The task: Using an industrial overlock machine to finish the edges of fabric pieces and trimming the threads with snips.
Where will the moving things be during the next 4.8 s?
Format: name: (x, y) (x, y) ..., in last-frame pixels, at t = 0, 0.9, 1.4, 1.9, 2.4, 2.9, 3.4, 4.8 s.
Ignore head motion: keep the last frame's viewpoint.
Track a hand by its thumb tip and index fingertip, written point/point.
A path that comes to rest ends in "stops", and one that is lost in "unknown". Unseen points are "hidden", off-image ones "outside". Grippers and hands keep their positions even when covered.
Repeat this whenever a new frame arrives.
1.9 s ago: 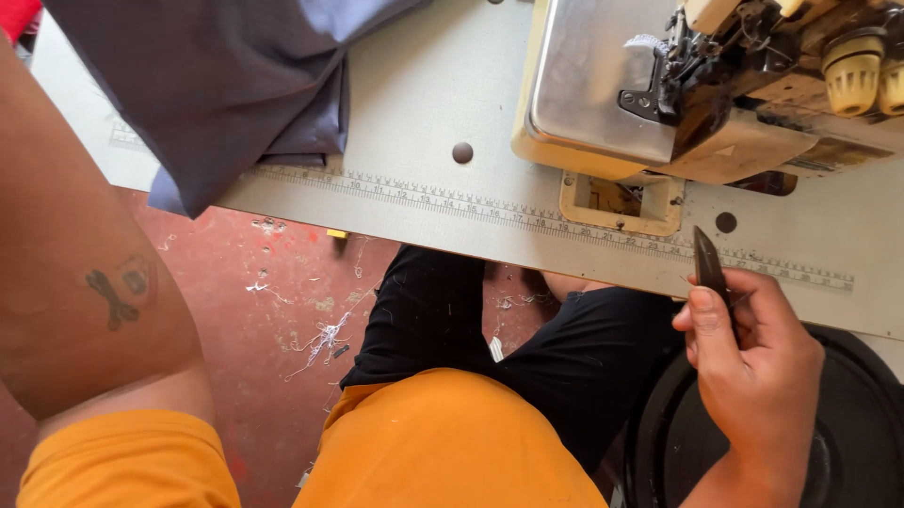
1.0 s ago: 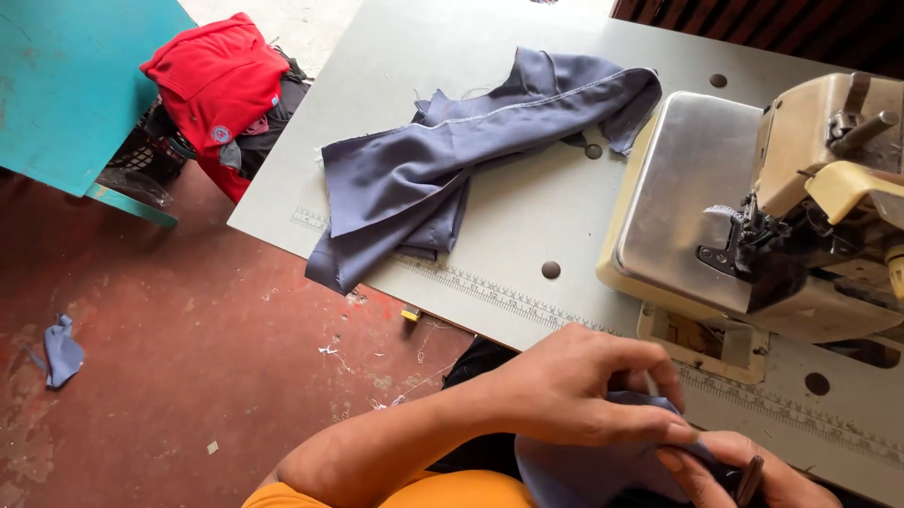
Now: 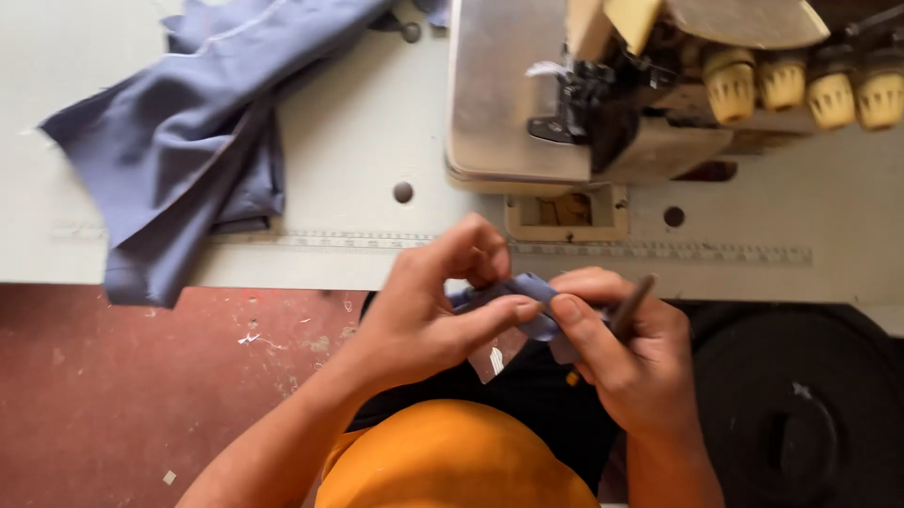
dark metal scissors with yellow-wrapped handle: (619, 319) (606, 261) (611, 241) (612, 227) (626, 255) (632, 291) (625, 225) (509, 261)
small blue-gray hemmed fabric piece: (530, 308) (505, 140) (497, 118) (502, 109) (517, 74) (446, 93) (412, 145) (417, 239)
left hand: (532, 302)/(495, 281) (555, 180)/(573, 155) (560, 168)/(570, 142) (528, 194)/(570, 172) (509, 165)/(562, 134) (486, 160)/(479, 89) (411, 65)/(412, 62) (360, 163)/(360, 185)
right hand: (565, 300)/(554, 304) (553, 249)/(548, 257) (562, 225)/(556, 242) (570, 208)/(563, 214) (583, 233)/(566, 239) (630, 275)/(596, 270) (590, 230)/(614, 218) (469, 247)/(492, 238)

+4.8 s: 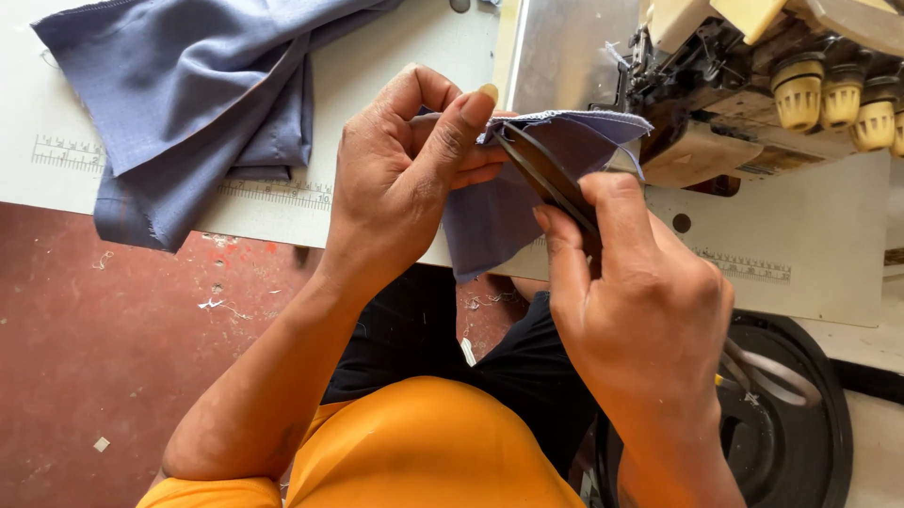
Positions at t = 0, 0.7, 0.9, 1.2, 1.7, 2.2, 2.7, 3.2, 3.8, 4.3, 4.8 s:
dark metal scissors with yellow-wrapped handle: (593, 226) (627, 235) (607, 236) (610, 227) (616, 265) (581, 306) (574, 300) (632, 235) (650, 219) (651, 221) (665, 203)
small blue-gray hemmed fabric piece: (516, 190) (516, 209) (509, 224) (506, 230) (481, 201) (473, 251) (476, 283) (562, 171) (564, 97) (566, 94) (577, 63)
left hand: (484, 103)/(461, 129) (500, 137)/(483, 163) (507, 154)/(489, 175) (524, 218)/(514, 175) (481, 268)/(474, 257) (503, 271)/(489, 260) (477, 268)/(476, 262) (623, 115)/(599, 120) (635, 126)/(637, 116) (611, 172)/(636, 157) (588, 152)/(635, 145)
right hand: (553, 209)/(580, 202) (565, 204)/(614, 194) (565, 192)/(575, 175) (559, 190)/(570, 189) (564, 248)/(565, 248) (526, 278)/(531, 258) (507, 267)/(517, 257) (588, 205)/(581, 212) (609, 192)/(602, 204) (612, 194)/(605, 206) (629, 171)/(617, 197)

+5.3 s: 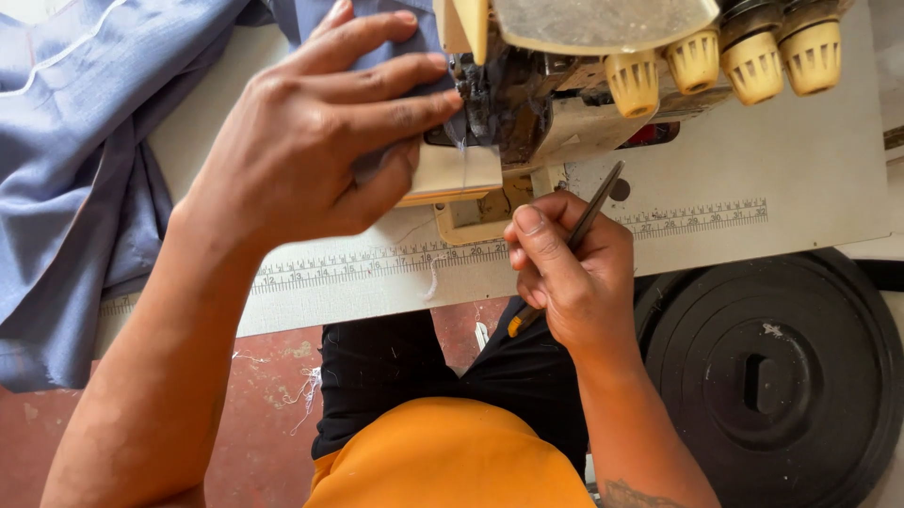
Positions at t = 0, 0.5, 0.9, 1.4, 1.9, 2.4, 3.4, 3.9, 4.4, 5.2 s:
dark metal scissors with yellow-wrapped handle: (576, 237) (591, 277) (548, 210) (541, 168) (388, 287) (328, 278) (571, 288) (592, 287) (611, 293) (479, 389)
small blue-gray hemmed fabric piece: (370, 42) (308, 152) (315, 178) (293, 233) (258, 273) (235, 337) (175, 219) hidden hidden hidden
small blue-gray hemmed fabric piece: (134, 240) (134, 240) (134, 240) (134, 240) (134, 240) (134, 240) (134, 240) (134, 240) (184, 299) (295, 433)
large blue-gray garment with white seam: (71, 127) (71, 127) (71, 127) (71, 127) (71, 127) (71, 127) (71, 127) (117, 122) (199, 113) (199, 113)
left hand: (408, 137)/(460, 108) (393, 217)/(341, 137) (276, 112)/(301, 77) (230, 192)/(225, 205) (170, 225)/(195, 232) (182, 278)/(188, 294) (112, 253)/(91, 244) unknown
right hand: (525, 212)/(512, 237) (595, 267)/(564, 264) (518, 219)/(537, 201) (434, 129)/(453, 93) (369, 290)/(368, 264) (313, 287)/(307, 252) (565, 301)/(566, 301) (586, 299)/(580, 297) (605, 305)/(596, 304) (415, 394)/(409, 388)

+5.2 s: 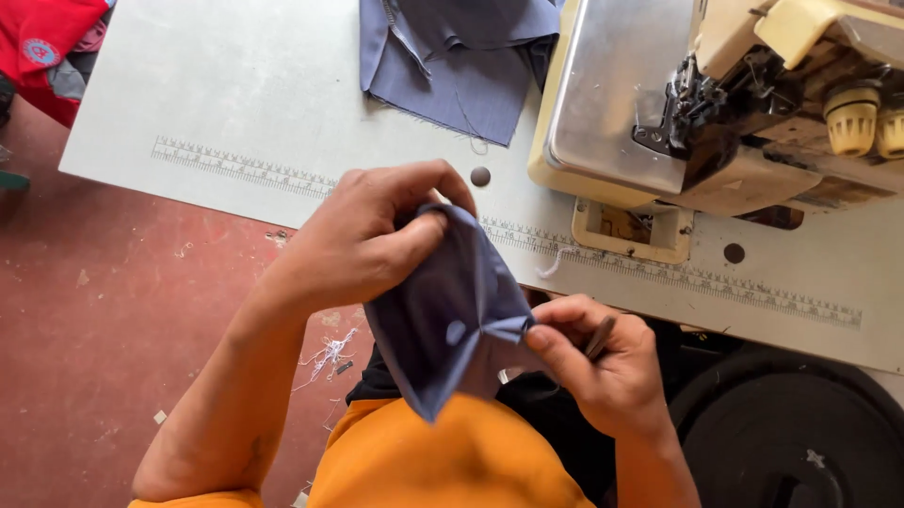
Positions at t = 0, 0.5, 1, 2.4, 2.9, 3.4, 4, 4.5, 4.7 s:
dark metal scissors with yellow-wrapped handle: (597, 340) (664, 339) (685, 323) (692, 244) (700, 238) (706, 226) (711, 264) (722, 240) (711, 203)
small blue-gray hemmed fabric piece: (449, 310) (574, 327) (620, 340) (594, 126) (611, 111) (625, 81) (633, 61) (557, 149) (538, 154)
left hand: (430, 230)/(470, 223) (554, 305)/(549, 292) (588, 299)/(593, 311) (679, 155)/(681, 139) (680, 158)/(688, 158) (617, 167)/(672, 159) (623, 114)/(669, 79) (550, 96)/(561, 52) (523, 99)/(524, 106)
right hand: (536, 327)/(531, 322) (611, 320)/(594, 313) (613, 308)/(603, 322) (647, 219)/(637, 229) (654, 214)/(647, 219) (672, 196)/(653, 211) (674, 234)/(653, 239) (704, 237)/(703, 241) (679, 195)/(712, 175)

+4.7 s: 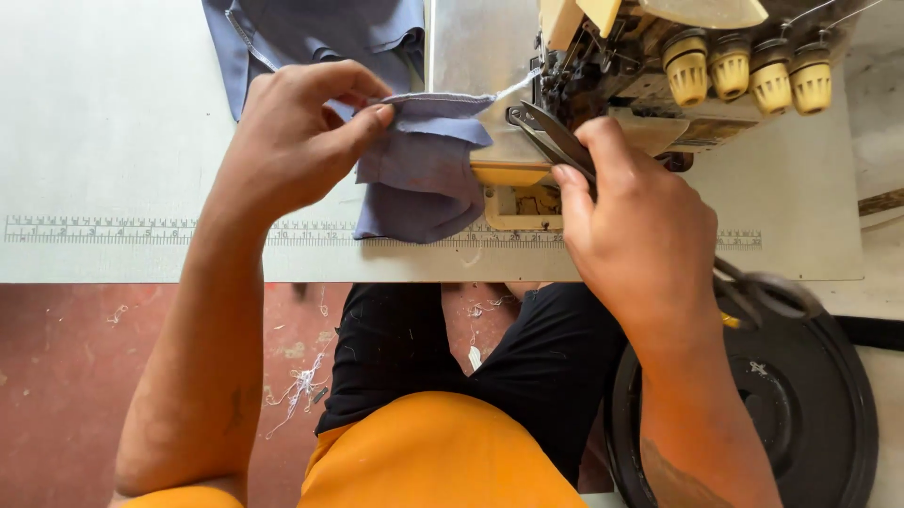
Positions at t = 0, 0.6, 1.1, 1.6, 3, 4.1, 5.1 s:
dark metal scissors with yellow-wrapped handle: (593, 176) (593, 122) (582, 125) (573, 136) (509, 248) (552, 219) (598, 218)
small blue-gray hemmed fabric piece: (421, 162) (415, 176) (420, 186) (406, 189) (420, 258) (401, 241) (476, 118)
left hand: (389, 112)/(395, 117) (357, 143)/(358, 156) (346, 175)/(338, 189) (316, 187)/(311, 198) (371, 242)/(365, 244) (407, 167)/(413, 160) (559, 139)/(554, 117)
right hand: (563, 174)/(588, 150) (565, 118)/(585, 106) (555, 103)/(572, 92) (534, 117)/(564, 107) (441, 217)/(445, 187) (478, 226)/(480, 212) (547, 198)/(543, 202)

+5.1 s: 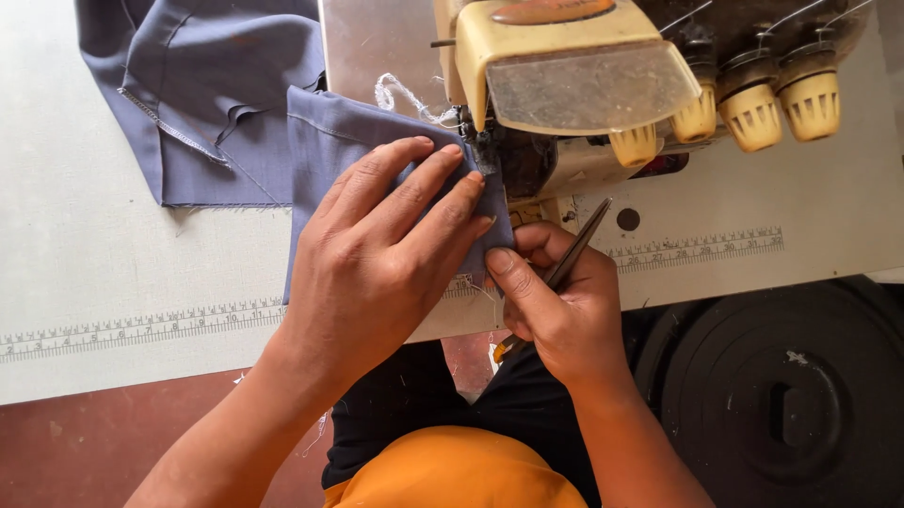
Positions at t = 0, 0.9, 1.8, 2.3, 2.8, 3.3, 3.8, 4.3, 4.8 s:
dark metal scissors with yellow-wrapped handle: (561, 268) (556, 252) (560, 285) (538, 227) (407, 291) (261, 360) (203, 364) (685, 377) (694, 317)
small blue-gray hemmed fabric piece: (388, 183) (380, 134) (303, 200) (294, 226) (216, 290) (136, 351) (175, 384) (104, 298) (259, 199)
left hand: (483, 204)/(472, 180) (419, 237)/(475, 202) (327, 240)/(303, 180) (237, 192)/(238, 203) (126, 275)/(157, 275) (82, 346)/(111, 344) (140, 380)/(137, 383) outside (170, 119)/(163, 100)
right hand: (498, 252)/(496, 253) (498, 228)/(494, 257) (562, 301)/(547, 294) (463, 201)/(490, 176) (378, 282)/(381, 257) (262, 377)/(252, 353) (215, 391)/(205, 360) (763, 323)/(751, 336) (773, 280)/(733, 285)

